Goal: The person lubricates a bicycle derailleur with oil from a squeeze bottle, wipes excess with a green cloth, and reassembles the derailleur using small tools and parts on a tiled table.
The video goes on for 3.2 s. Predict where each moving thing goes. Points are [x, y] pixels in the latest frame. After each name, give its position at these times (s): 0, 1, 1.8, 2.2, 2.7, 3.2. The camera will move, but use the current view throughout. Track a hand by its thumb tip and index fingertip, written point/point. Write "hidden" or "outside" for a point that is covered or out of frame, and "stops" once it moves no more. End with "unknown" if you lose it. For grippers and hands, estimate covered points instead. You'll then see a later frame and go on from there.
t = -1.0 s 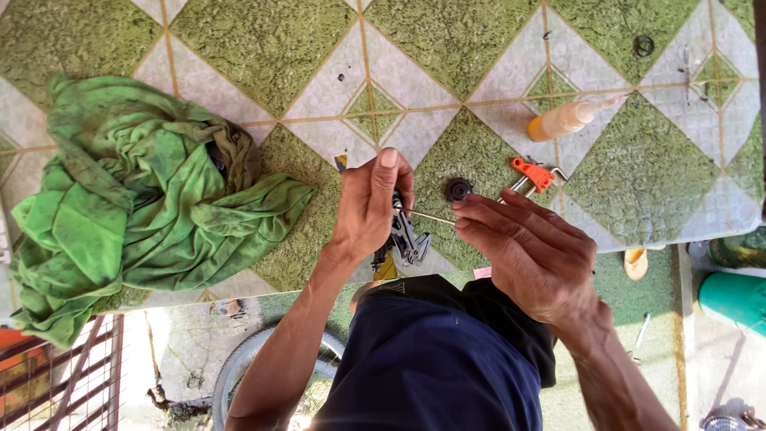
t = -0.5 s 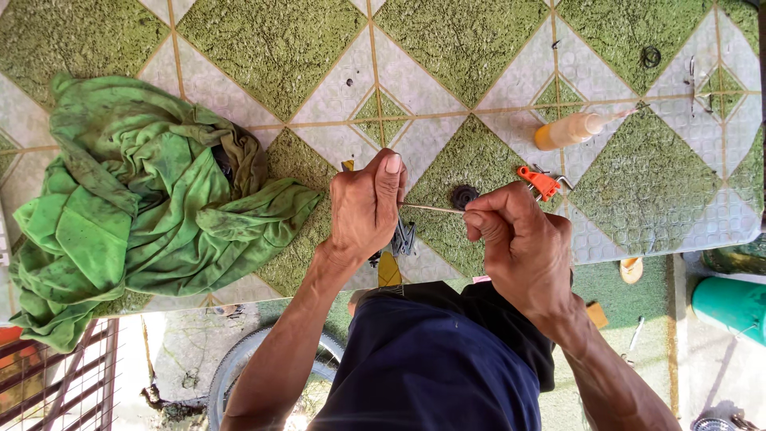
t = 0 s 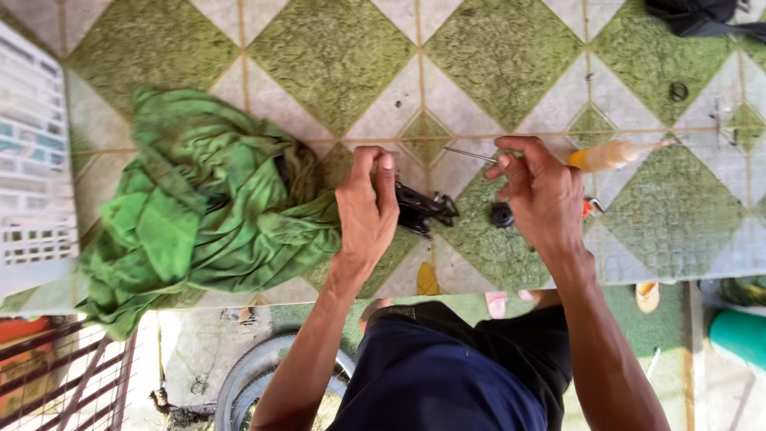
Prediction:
green cloth: [209, 210] [209, 210] [239, 206] [231, 216] [239, 156] [226, 120]
black and silver bicycle derailleur: [418, 208] [392, 196] [432, 160] stops
left hand: [381, 161]/[380, 165] [315, 300]/[322, 288] [175, 238]/[171, 248] [129, 264]/[143, 304] outside [59, 99]/[32, 48]
right hand: [504, 159]/[500, 148] [410, 204]/[406, 186] [335, 241]/[320, 228] [339, 223]/[337, 200] [201, 140]/[246, 148] [122, 101]/[153, 61]

